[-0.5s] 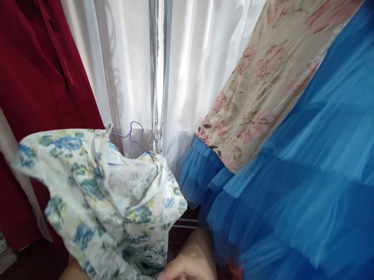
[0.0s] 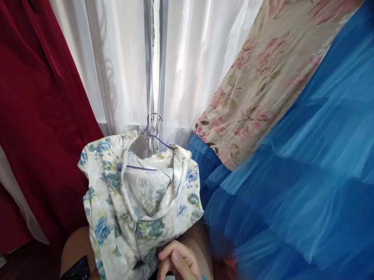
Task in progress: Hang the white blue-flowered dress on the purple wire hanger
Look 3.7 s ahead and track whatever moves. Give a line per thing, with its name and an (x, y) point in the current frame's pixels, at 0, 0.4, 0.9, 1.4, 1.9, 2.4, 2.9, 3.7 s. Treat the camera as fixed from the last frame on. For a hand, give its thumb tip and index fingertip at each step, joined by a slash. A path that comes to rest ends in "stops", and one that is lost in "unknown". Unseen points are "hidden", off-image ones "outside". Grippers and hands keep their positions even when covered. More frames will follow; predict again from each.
white blue-flowered dress: hidden (132, 200) (139, 190) (139, 187) (139, 183) (139, 192) (146, 180) (155, 217)
right hand: (171, 249)/(157, 255) (156, 225)/(159, 215) (153, 228)/(157, 240) (151, 207)/(152, 220) (149, 147)/(148, 155) (149, 156)/(151, 164) (154, 176)/(155, 184) (165, 197)/(157, 207)

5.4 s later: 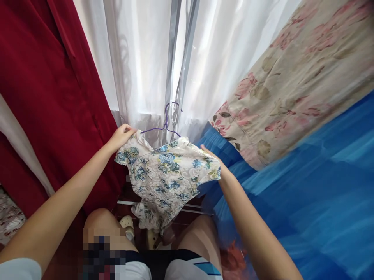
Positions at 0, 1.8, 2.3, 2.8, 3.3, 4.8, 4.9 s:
white blue-flowered dress: (164, 179) (152, 188) (161, 185) (162, 186) (159, 188) (173, 190) (172, 190)
left hand: (136, 131)/(134, 133) (131, 191)/(134, 183) (151, 210)/(148, 202) (151, 214)/(149, 203) (143, 210)/(140, 203) (175, 157)/(179, 149) (181, 148)/(184, 147)
right hand: (205, 146)/(195, 157) (208, 168)/(206, 140) (178, 208)/(178, 205) (172, 211)/(173, 216) (175, 215)/(177, 226) (187, 152)/(186, 159) (187, 152)/(186, 159)

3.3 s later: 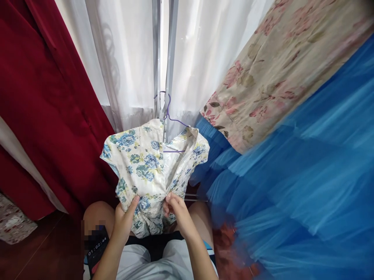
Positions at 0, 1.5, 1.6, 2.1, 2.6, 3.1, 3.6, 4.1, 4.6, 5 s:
white blue-flowered dress: (152, 175) (160, 172) (160, 172) (161, 174) (161, 156) (182, 170) (185, 178) (173, 197) (160, 174) (150, 165)
left hand: (137, 195)/(135, 190) (162, 142)/(166, 135) (167, 133)/(171, 133) (163, 137)/(162, 135) (122, 128)/(119, 129) (158, 160)/(156, 164) (181, 166)/(178, 167) (167, 198)/(171, 192) (126, 156)/(125, 155) (117, 140)/(119, 141)
right hand: (167, 197)/(168, 206) (172, 136)/(173, 143) (172, 136)/(173, 143) (167, 142)/(169, 147) (170, 155)/(174, 162) (197, 166)/(197, 171) (191, 174)/(190, 171) (175, 181)/(175, 182) (181, 140)/(184, 146) (174, 146)/(178, 151)

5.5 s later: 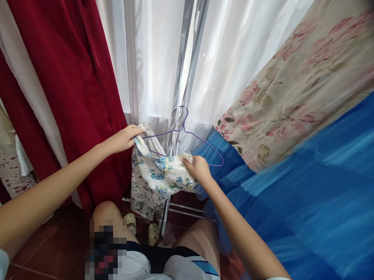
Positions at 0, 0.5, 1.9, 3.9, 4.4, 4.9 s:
white blue-flowered dress: (158, 175) (166, 183) (174, 180) hidden hidden (158, 180)
purple wire hanger: (182, 138) (182, 138) (182, 138) hidden hidden (171, 132)
left hand: (137, 142)/(145, 139) (160, 136)/(155, 140) (143, 140)/(144, 140) unknown
right hand: (183, 160)/(186, 166) (204, 169)/(216, 148) unknown

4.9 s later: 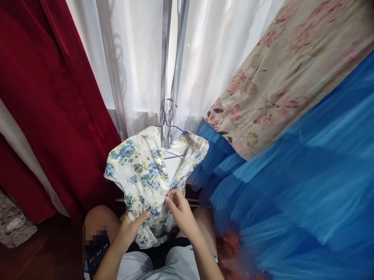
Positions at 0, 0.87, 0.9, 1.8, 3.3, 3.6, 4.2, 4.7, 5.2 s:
white blue-flowered dress: (153, 179) (154, 176) (154, 176) (157, 175) (185, 196) (171, 174) (162, 167) (159, 172) (157, 175)
left hand: (150, 212)/(147, 202) (161, 208)/(161, 216) (160, 209)/(160, 216) (145, 130)/(146, 129) (173, 201)/(169, 203) (141, 180)/(140, 181) (128, 125)/(133, 124) (135, 132)/(135, 133) (143, 127)/(143, 126)
right hand: (167, 198)/(167, 199) (171, 158)/(172, 166) (170, 151)/(171, 159) (165, 154)/(168, 159) (209, 159)/(214, 164) (186, 133)/(184, 135) (182, 137)/(180, 137) (206, 150)/(194, 156) (207, 175)/(201, 170)

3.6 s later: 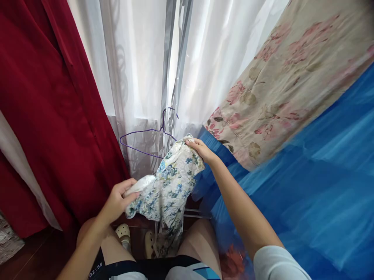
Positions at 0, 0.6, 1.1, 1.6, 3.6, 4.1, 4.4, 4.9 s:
white blue-flowered dress: (171, 187) (162, 179) (158, 183) (157, 187) hidden hidden hidden (159, 184)
purple wire hanger: (160, 138) (160, 138) (160, 138) (160, 138) hidden hidden hidden (175, 141)
left hand: (139, 193)/(139, 194) (128, 134)/(133, 132) (135, 141)/(135, 142) (144, 137)/(143, 135) unknown
right hand: (187, 143)/(185, 145) (183, 147)/(180, 147) (207, 161)/(195, 166) (209, 187)/(202, 181) (189, 250)/(180, 250) unknown

